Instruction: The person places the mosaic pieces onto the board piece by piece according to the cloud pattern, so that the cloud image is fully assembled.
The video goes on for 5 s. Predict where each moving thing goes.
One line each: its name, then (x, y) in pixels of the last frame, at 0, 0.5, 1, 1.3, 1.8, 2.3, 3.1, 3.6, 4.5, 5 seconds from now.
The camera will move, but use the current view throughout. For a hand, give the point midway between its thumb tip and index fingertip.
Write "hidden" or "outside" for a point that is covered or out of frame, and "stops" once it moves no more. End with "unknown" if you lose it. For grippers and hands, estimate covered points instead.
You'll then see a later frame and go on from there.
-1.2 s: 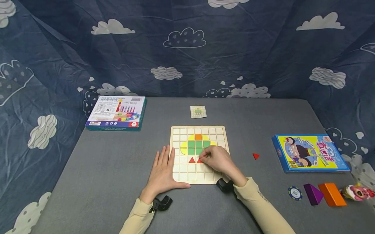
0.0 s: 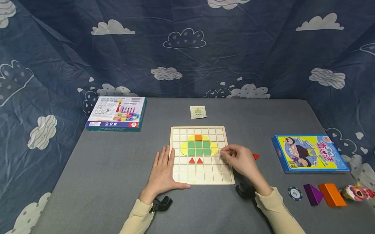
red triangle mosaic piece: (256, 157) (256, 156) (255, 156) (256, 155) (257, 158) (258, 159) (245, 160) (223, 157) (209, 160) (208, 161)
right hand: (226, 152) (252, 150) (259, 153) (260, 155) (260, 160) (259, 158) (249, 159) (228, 157) (214, 158) (213, 160)

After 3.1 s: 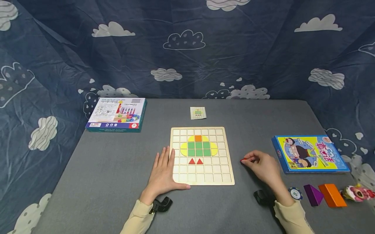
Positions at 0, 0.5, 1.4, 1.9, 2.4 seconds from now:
red triangle mosaic piece: (245, 161) (223, 158) (209, 160) (208, 162) (207, 163)
right hand: (249, 159) (228, 158) (214, 159) stops

